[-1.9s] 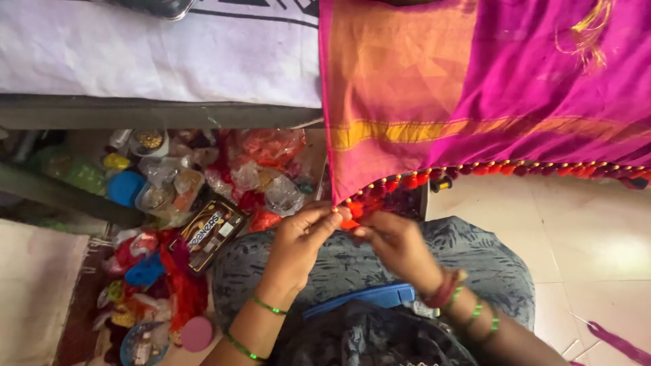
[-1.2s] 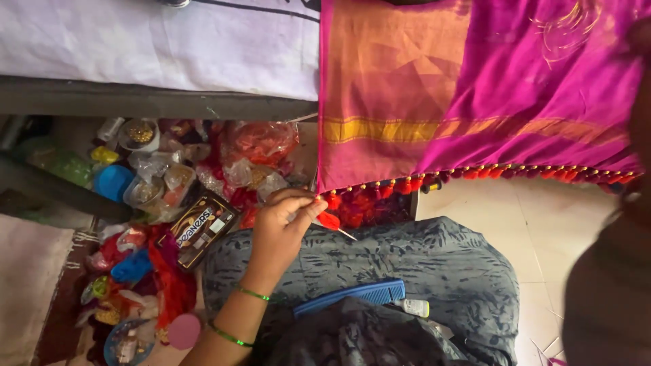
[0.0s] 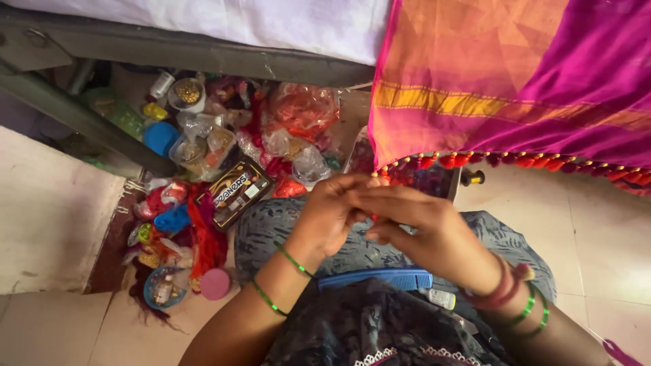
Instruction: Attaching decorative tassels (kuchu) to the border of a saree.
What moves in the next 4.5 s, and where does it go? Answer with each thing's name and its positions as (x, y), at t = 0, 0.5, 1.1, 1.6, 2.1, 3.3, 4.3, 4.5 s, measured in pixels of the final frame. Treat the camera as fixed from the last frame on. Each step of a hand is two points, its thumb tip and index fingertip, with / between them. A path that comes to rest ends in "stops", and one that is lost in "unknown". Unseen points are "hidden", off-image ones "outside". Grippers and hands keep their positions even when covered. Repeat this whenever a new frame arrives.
red tassel thread on a needle: (376, 211) (380, 199) (357, 216) (351, 202) (344, 186) (336, 197) (336, 191) (350, 193)
left hand: (367, 191)/(375, 184) (373, 181)/(383, 181) (366, 204)/(371, 205) (357, 191)/(362, 187) (345, 184)/(341, 176) (350, 191)/(344, 186) (349, 192)/(346, 187) (357, 193)/(354, 185)
right hand: (373, 232)/(354, 196) (384, 227)/(388, 194) (405, 192)/(396, 188) (359, 178)/(347, 171) (341, 154)/(344, 150) (359, 185)/(346, 172) (367, 191)/(362, 174) (371, 190)/(369, 189)

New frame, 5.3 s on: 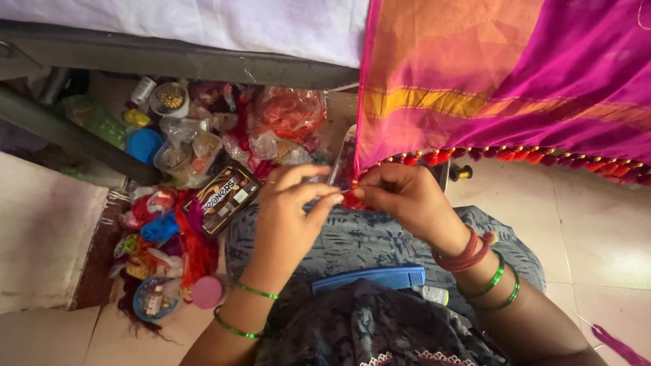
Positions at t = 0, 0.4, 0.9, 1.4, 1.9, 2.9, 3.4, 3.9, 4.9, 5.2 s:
pink and orange saree: (503, 76) (505, 75) (499, 80) (485, 79) (491, 84) (502, 82) (497, 82) (493, 80) (486, 92) (499, 94)
red tassel thread on a needle: (353, 200) (355, 197) (351, 191) (358, 200) (365, 209) (363, 198) (344, 201) (366, 195) (367, 209) (367, 214)
left hand: (338, 197)/(333, 191) (355, 204)/(347, 203) (357, 207)/(354, 201) (346, 204)/(344, 199) (359, 209)/(356, 207) (349, 190)/(360, 171) (330, 180)/(325, 185) (357, 200)/(352, 198) (359, 204)/(352, 198) (365, 209)/(362, 204)
right hand: (360, 193)/(358, 193) (357, 190)/(360, 188) (380, 204)/(360, 188) (360, 206)/(344, 193) (371, 207)/(368, 195) (381, 204)/(378, 198) (385, 202)/(361, 195) (379, 208)/(375, 196) (370, 198)/(364, 187) (374, 226)/(372, 195)

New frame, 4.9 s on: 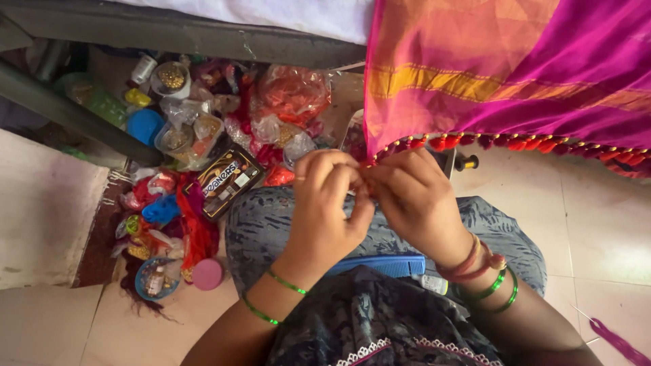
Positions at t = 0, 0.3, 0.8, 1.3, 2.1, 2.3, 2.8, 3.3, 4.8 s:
pink and orange saree: (503, 69) (522, 69) (537, 64) (522, 86) (491, 75) stops
red tassel thread on a needle: (373, 195) (373, 200) (375, 190) (373, 170) (354, 150) (343, 141) (337, 145) stops
large black-handled scissors: hidden hidden hidden hidden (466, 315) (514, 345) (444, 242) (411, 218) (427, 170)
left hand: (365, 189)/(359, 183) (371, 194)/(369, 190) (355, 175)/(349, 178) (362, 190)/(357, 188) (348, 161)/(342, 158) (343, 151)/(338, 148) (320, 161)/(312, 165) (314, 165)/(308, 170) (335, 141)/(343, 139)
right hand: (377, 184)/(371, 172) (380, 212)/(378, 181) (399, 183)/(401, 178) (368, 200)/(369, 194) outside/(504, 336) outside/(540, 360) (461, 304)/(460, 286) (426, 271)/(439, 266) (439, 219)/(466, 197)

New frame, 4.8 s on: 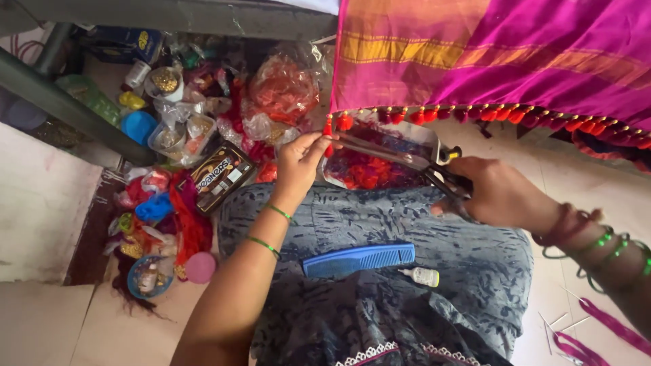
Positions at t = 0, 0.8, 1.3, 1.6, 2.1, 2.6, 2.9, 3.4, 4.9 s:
pink and orange saree: (488, 56) (488, 56) (488, 56) (488, 56) (488, 56) (488, 56) (537, 53) (518, 66) (428, 71)
red tassel thread on a needle: (328, 144) (329, 149) (317, 153) (344, 157) (381, 159) (456, 151) (479, 168) (480, 182) (471, 212)
large black-handled scissors: (419, 164) (397, 155) (427, 187) (474, 244) (461, 233) stops
blue plastic comb: (359, 259) (359, 259) (359, 259) (359, 259) (359, 259) (359, 259) (359, 259) (359, 259) (382, 242)
left hand: (327, 139)/(335, 137) (330, 144)/(336, 145) (315, 146)/(322, 146) (340, 142)/(349, 143) (374, 142)/(383, 143) (372, 137)/(351, 105) (368, 116)/(373, 116) (389, 120)/(397, 121) (414, 249)/(410, 245)
right hand: (433, 211)/(458, 189) (404, 197)/(424, 170) (446, 222)/(454, 196) (496, 284)/(504, 269) (394, 197)/(391, 175) (484, 170)/(477, 164) (518, 176)/(518, 169) (521, 186)/(525, 181) (535, 256)/(540, 254)

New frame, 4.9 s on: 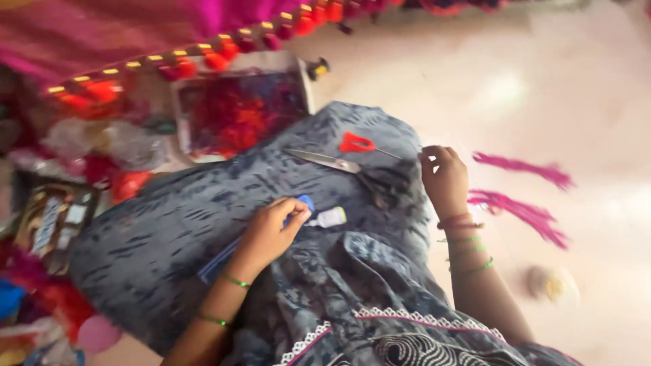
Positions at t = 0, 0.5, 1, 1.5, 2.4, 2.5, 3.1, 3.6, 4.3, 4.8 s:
blue plastic comb: (244, 246) (236, 260) stops
magenta thread bundle: (519, 213) (519, 213) (532, 211) (587, 176) (352, 133) (327, 151) outside hidden hidden (276, 97)
left hand: (307, 213)/(304, 210) (315, 219)/(313, 216) (309, 223)/(307, 222) (324, 202)/(324, 199) (236, 212)/(246, 230) (232, 213)/(244, 231) (223, 149)/(212, 127) (180, 77)/(187, 52) (184, 132)/(199, 121) (247, 187)/(244, 187)
right hand: (419, 157)/(423, 152) (446, 187)/(446, 188) (492, 158)/(492, 153) (619, 167)/(619, 161) unknown

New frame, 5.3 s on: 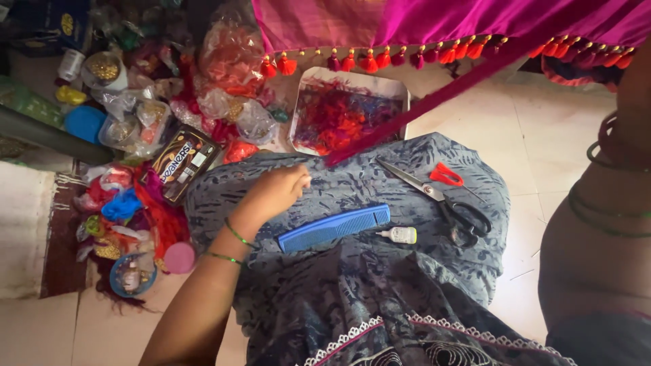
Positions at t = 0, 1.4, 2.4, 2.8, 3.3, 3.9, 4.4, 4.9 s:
blue plastic comb: (335, 227) (406, 255) (474, 210) (523, 208) (497, 201) (550, 214) (520, 203) (519, 230)
magenta thread bundle: (458, 86) outside (457, 216) (454, 220) (446, 214) (451, 214) stops
left hand: (307, 181)/(304, 176) outside (393, 199)/(397, 206) (403, 208)/(404, 215) (382, 201)/(382, 209) (383, 200)/(384, 206) (384, 205)/(384, 212) (384, 210)/(382, 216)
right hand: (573, 56)/(576, 46) (457, 270)/(458, 260) (502, 255)/(509, 248) (511, 235)/(517, 235) (520, 241)/(528, 236) (522, 238)/(529, 233) (511, 235)/(519, 230) (521, 238)/(514, 240)

